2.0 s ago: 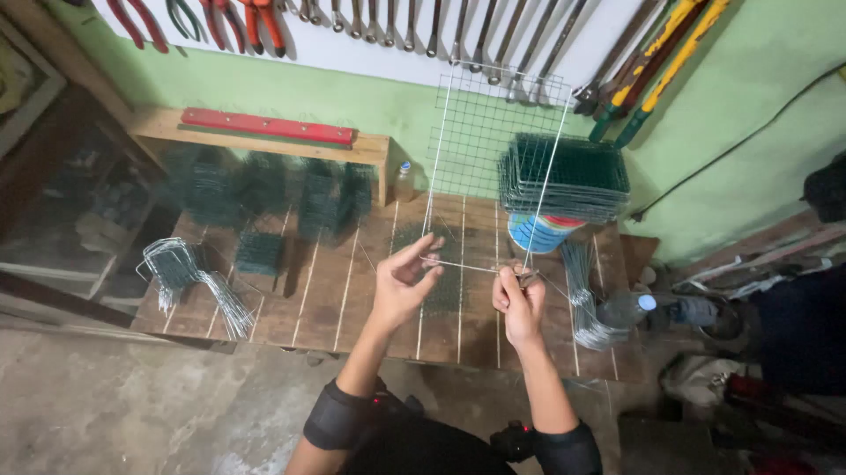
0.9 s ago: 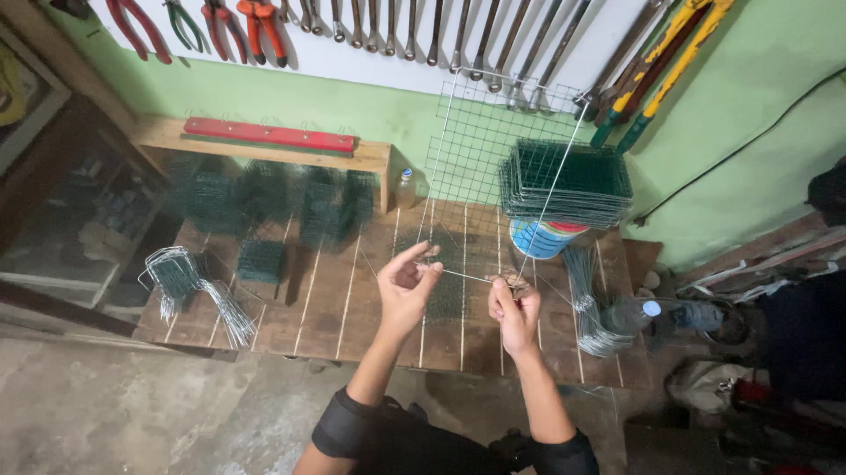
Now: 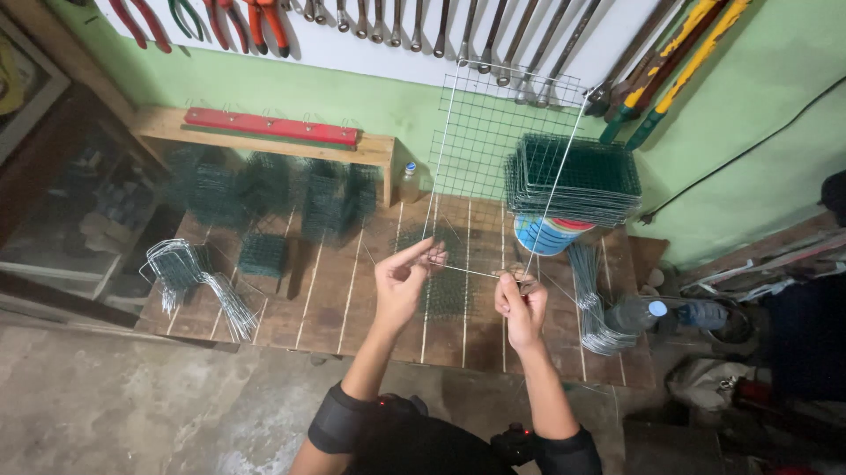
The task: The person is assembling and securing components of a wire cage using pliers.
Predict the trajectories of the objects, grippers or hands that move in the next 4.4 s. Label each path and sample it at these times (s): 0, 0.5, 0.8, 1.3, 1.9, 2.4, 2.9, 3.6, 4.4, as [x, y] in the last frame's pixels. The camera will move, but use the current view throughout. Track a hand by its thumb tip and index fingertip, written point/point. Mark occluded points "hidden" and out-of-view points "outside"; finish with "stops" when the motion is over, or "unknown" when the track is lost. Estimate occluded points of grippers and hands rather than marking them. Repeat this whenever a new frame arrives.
wire mesh panel with rectangular frame: [500, 172] [496, 178] [499, 174] [494, 177] [483, 165] [470, 168] [455, 165] [423, 159] [411, 159]
red-handled needle-nose pliers: [522, 282] [524, 284] [524, 283] [521, 284] [508, 283] [497, 283] [490, 273] [449, 273] [438, 282]
left hand: [426, 257]/[433, 240] [427, 253]/[432, 236] [430, 257]/[433, 234] [452, 277]/[444, 232] [441, 262]/[426, 230] [429, 263]/[415, 227] [429, 270]/[422, 228] [393, 258]/[383, 226] [389, 272]/[371, 231]
right hand: [506, 276]/[494, 280] [506, 275]/[496, 283] [505, 275]/[503, 290] [502, 275]/[495, 287] [486, 274]/[483, 290] [478, 276]/[470, 284] [469, 263]/[465, 275] [431, 264]/[425, 273] [420, 270]/[411, 278]

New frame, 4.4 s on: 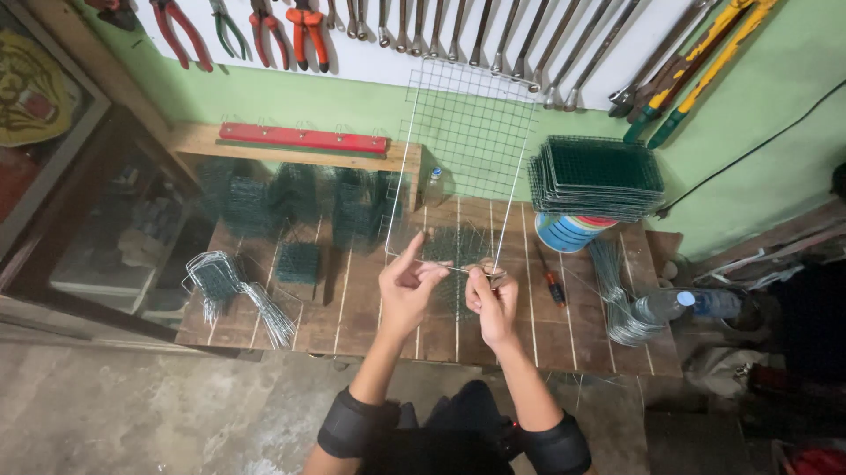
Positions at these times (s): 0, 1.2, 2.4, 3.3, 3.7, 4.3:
wire mesh panel with rectangular frame: [463, 164] [459, 168] [460, 171] [453, 162] [438, 161] [432, 167]
red-handled needle-nose pliers: [493, 280] [487, 279] [487, 285] [478, 284] [489, 297] [488, 290]
left hand: [443, 272]/[423, 233] [439, 275]/[419, 234] [443, 273]/[433, 238] [447, 271]/[423, 233] [440, 270]/[428, 251] [439, 267]/[434, 256]
right hand: [475, 270]/[466, 277] [469, 271]/[460, 280] [470, 278]/[465, 282] [461, 277]/[456, 284] [463, 286]/[462, 280] [457, 285]/[466, 274]

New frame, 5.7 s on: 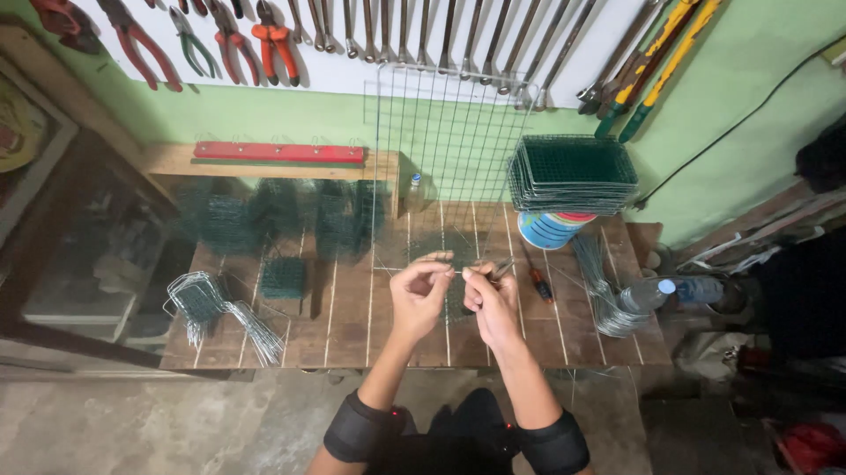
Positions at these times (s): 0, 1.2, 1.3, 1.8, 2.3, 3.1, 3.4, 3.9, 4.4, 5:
wire mesh panel with rectangular frame: [447, 172] [498, 179] [501, 180] [493, 184] [486, 178] [505, 168] [502, 160] [502, 173] [528, 166] [510, 173]
red-handled needle-nose pliers: [493, 277] [537, 272] [540, 274] [545, 277] [543, 277] [542, 281] [547, 280] [557, 284] [562, 277] [547, 274]
left hand: [447, 273]/[448, 266] [496, 283]/[478, 239] [500, 282]/[479, 240] [504, 286]/[473, 239] [507, 281]/[471, 235] [509, 274]/[474, 234] [508, 270]/[477, 230] [506, 272]/[462, 227] [462, 252]/[424, 219] [498, 273]/[475, 232]
right hand: [467, 272]/[476, 281] [513, 278]/[516, 281] [516, 281]/[519, 282] [521, 280]/[529, 288] [521, 275]/[519, 286] [520, 279]/[521, 284] [527, 276]/[517, 269] [530, 276]/[530, 275] [535, 272]/[535, 271] [534, 271]/[526, 254]

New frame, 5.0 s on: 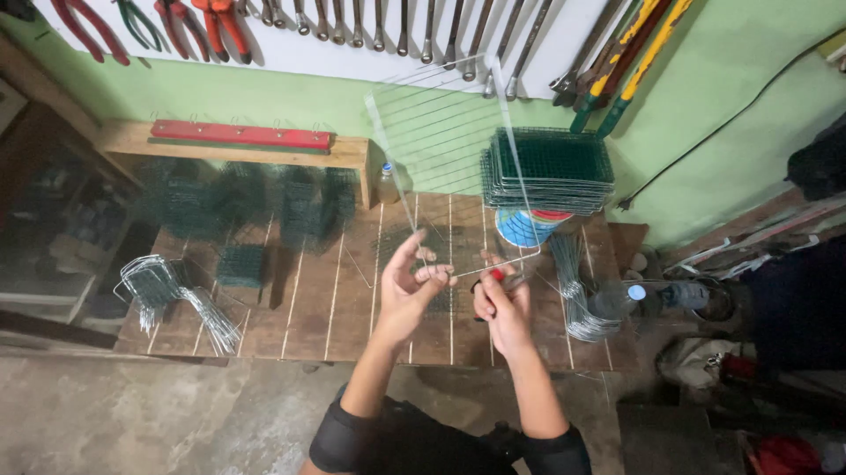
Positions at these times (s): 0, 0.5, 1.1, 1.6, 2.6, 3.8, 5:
wire mesh panel with rectangular frame: [463, 172] [478, 187] [487, 223] [528, 201] [530, 204] [527, 203] [520, 212]
red-handled needle-nose pliers: [500, 280] [538, 273] [541, 285] [544, 272] [537, 279] [532, 277] [525, 289]
left hand: [444, 277]/[424, 233] [405, 257]/[396, 224] [391, 250]/[383, 223] [437, 271]/[432, 233] [424, 252]/[419, 237] [431, 262]/[422, 231] [412, 260]/[411, 240]
right hand: [485, 276]/[480, 257] [545, 254]/[524, 232] [542, 263]/[524, 245] [546, 251]/[550, 235] [531, 261]/[539, 246] [534, 261]/[539, 247] [521, 270]/[528, 253]

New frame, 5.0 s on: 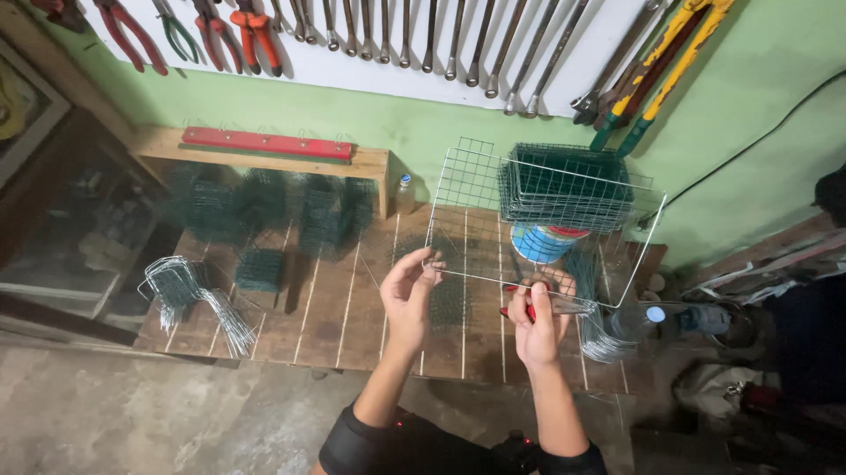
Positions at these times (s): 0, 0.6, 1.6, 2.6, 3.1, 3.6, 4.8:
wire mesh panel with rectangular frame: [539, 227] [538, 226] [544, 225] [543, 227] [544, 227] [527, 229] [514, 225]
red-handled needle-nose pliers: [542, 305] [542, 305] [544, 311] [542, 309] [542, 311] [525, 301] [518, 301]
left hand: [429, 270]/[429, 251] [438, 281]/[431, 256] [449, 282]/[433, 254] [452, 285]/[434, 253] [453, 286]/[434, 242] [441, 271]/[418, 238] [453, 275]/[423, 239]
right hand: [539, 286]/[546, 269] [538, 287]/[539, 276] [544, 295]/[552, 276] [539, 292]/[548, 274] [541, 294]/[549, 275] [519, 293]/[529, 276] [510, 286]/[515, 270]

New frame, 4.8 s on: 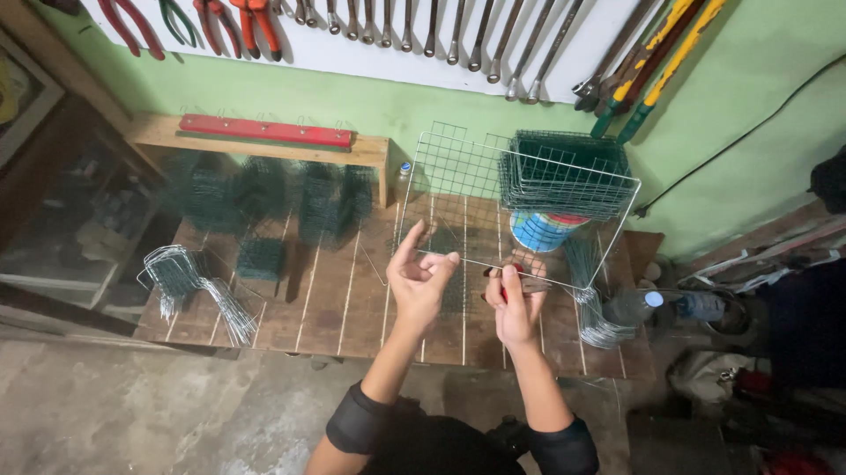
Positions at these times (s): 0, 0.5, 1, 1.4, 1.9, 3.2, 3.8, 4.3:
wire mesh panel with rectangular frame: [513, 208] [510, 209] [513, 208] [512, 207] [512, 211] [501, 207] [495, 195] [470, 178]
red-handled needle-nose pliers: [517, 285] [519, 285] [519, 283] [521, 281] [520, 280] [519, 277] [513, 276] [492, 259]
left hand: [452, 258]/[422, 223] [449, 262]/[441, 228] [462, 272]/[445, 222] [462, 264]/[443, 220] [465, 260]/[442, 222] [446, 258]/[431, 222] [446, 261]/[428, 217] [431, 242]/[392, 198]
right hand: [509, 269]/[514, 254] [509, 269]/[514, 258] [512, 266]/[519, 248] [514, 265]/[521, 247] [510, 271]/[515, 256] [504, 270]/[502, 261] [502, 261]/[500, 251] [476, 245]/[474, 234]

